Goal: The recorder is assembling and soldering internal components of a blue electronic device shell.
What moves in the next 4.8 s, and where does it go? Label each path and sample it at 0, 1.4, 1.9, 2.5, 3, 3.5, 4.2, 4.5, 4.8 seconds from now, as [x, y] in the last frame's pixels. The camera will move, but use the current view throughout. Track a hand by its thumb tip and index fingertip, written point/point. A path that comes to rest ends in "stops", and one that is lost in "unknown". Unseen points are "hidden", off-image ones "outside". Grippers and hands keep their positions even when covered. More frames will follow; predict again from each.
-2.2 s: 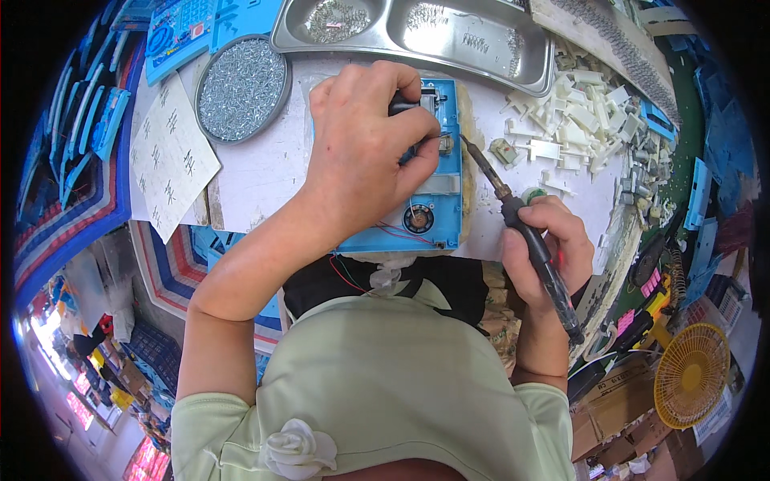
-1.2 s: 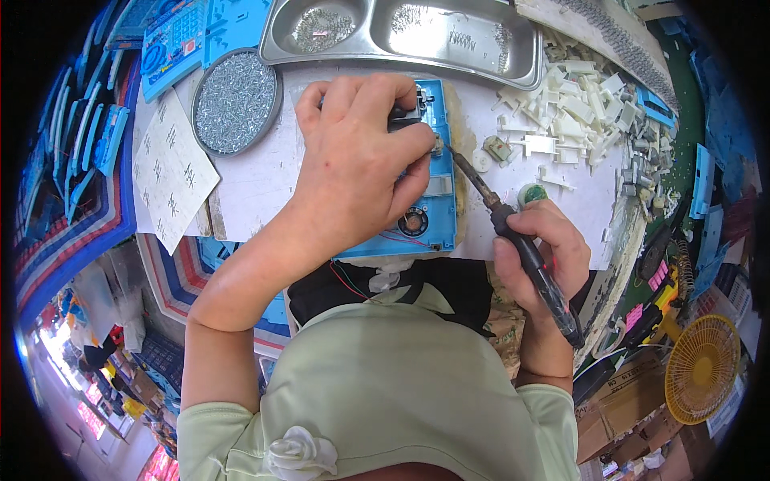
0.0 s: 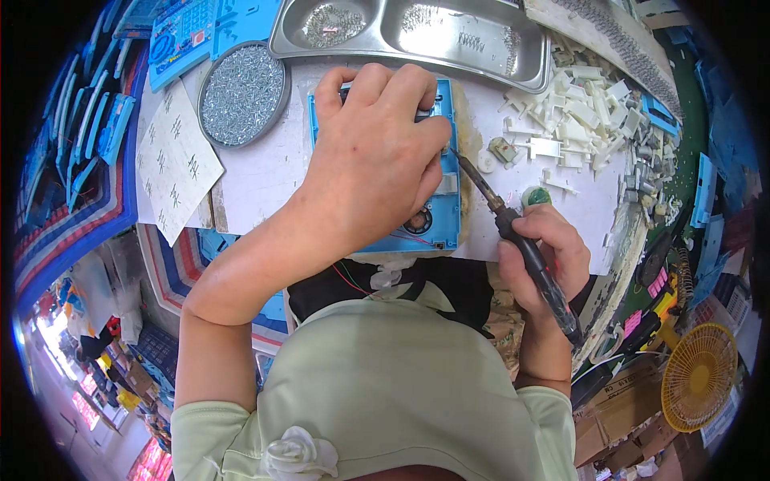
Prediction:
black soldering iron: [517, 237] [483, 134] [450, 110] [438, 120] [503, 146] [477, 218] [472, 209] [479, 209] [470, 201]
left hand: [422, 155]/[425, 148] [391, 140]/[394, 131] [393, 146]/[388, 136] [387, 149]/[386, 142] [381, 143]/[368, 136] [378, 136]/[366, 133] stops
right hand: [498, 241]/[520, 221] [434, 168]/[470, 91] [412, 131]/[426, 63] [411, 131]/[414, 71] [458, 161]/[488, 117] [460, 218]/[469, 197] [458, 210]/[454, 196] [465, 214]/[466, 194] [461, 204]/[460, 182]

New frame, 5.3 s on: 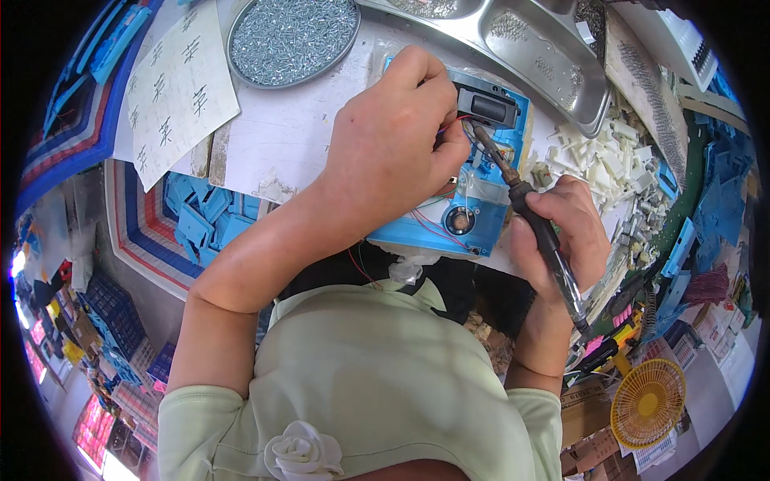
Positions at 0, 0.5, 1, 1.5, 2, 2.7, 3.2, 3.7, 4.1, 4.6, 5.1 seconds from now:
black soldering iron: [531, 214] [541, 233] [547, 236] [553, 241] [527, 217] [535, 226] [543, 235] [549, 238] [579, 248] [574, 250] [558, 286]
left hand: [447, 123]/[439, 117] [445, 124]/[438, 118] [445, 122]/[435, 117] [443, 121]/[433, 117] [444, 123]/[437, 117] [444, 123]/[437, 117] [444, 121]/[436, 116] [444, 122]/[435, 118] [451, 173]/[464, 161] [462, 192]/[474, 184] [449, 199]/[458, 196]
right hand: [512, 214]/[533, 194] [520, 234]/[548, 218] [528, 235]/[555, 221] [532, 239]/[561, 226] [507, 212]/[530, 195] [516, 226]/[541, 208] [527, 232]/[551, 216] [532, 233]/[557, 219] [560, 251]/[589, 237] [553, 250]/[586, 237] [542, 293]/[560, 268]

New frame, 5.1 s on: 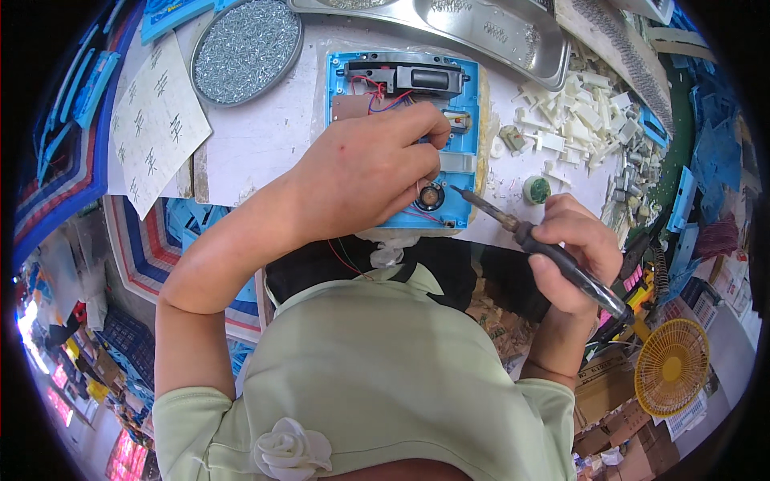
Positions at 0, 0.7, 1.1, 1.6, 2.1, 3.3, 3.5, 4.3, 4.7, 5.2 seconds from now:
black soldering iron: [544, 249] [514, 235] [530, 241] [556, 240] [529, 239] [571, 274] [662, 320] [669, 297] stops
left hand: [416, 178]/[423, 173] [410, 177]/[416, 169] [411, 178]/[417, 169] [418, 165]/[430, 151] [413, 179]/[423, 173] [410, 179]/[414, 172] [405, 174]/[407, 163] [391, 181]/[414, 164] [383, 152]/[400, 142] [423, 151]/[444, 127]
right hand: [529, 260]/[542, 229] [507, 245]/[515, 217] [530, 256]/[544, 221] [554, 254]/[570, 214] [523, 255]/[534, 221] [567, 277]/[587, 248] [643, 315]/[653, 304] [638, 302]/[641, 280] [462, 120]/[484, 126] [478, 125]/[489, 132]

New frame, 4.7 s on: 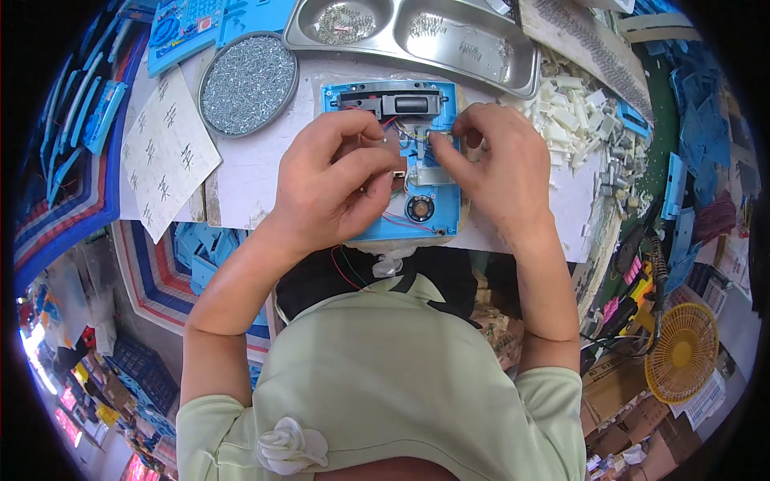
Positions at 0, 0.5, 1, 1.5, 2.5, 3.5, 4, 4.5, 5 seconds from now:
black soldering iron: [659, 274] [659, 274] [659, 274] [659, 274] [659, 274] [659, 274] [662, 282] [661, 296] [659, 174]
blue plastic back cover: hidden hidden hidden hidden [731, 140] [256, 56] stops
thin motor wire: hidden hidden hidden hidden hidden [412, 133] [441, 139] stops
left hand: [377, 171]/[390, 161] [412, 168]/[428, 144] [413, 160]/[419, 132] [410, 151]/[417, 132] [416, 139]/[417, 119] [196, 87]/[177, 75] [425, 135]/[424, 132] [423, 136]/[427, 132] [424, 136]/[430, 131]

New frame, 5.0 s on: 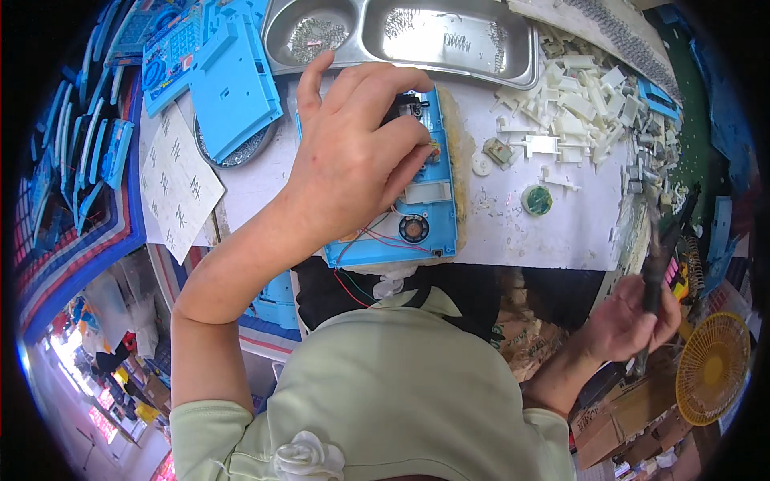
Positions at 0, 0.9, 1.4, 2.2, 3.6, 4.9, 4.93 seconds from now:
black soldering iron: [653, 277] [529, 209] [514, 211] stops
right hand: [652, 325]/[668, 293] [525, 250]/[543, 221] [512, 245]/[525, 222] [518, 244]/[530, 221] [517, 242]/[528, 219] stops

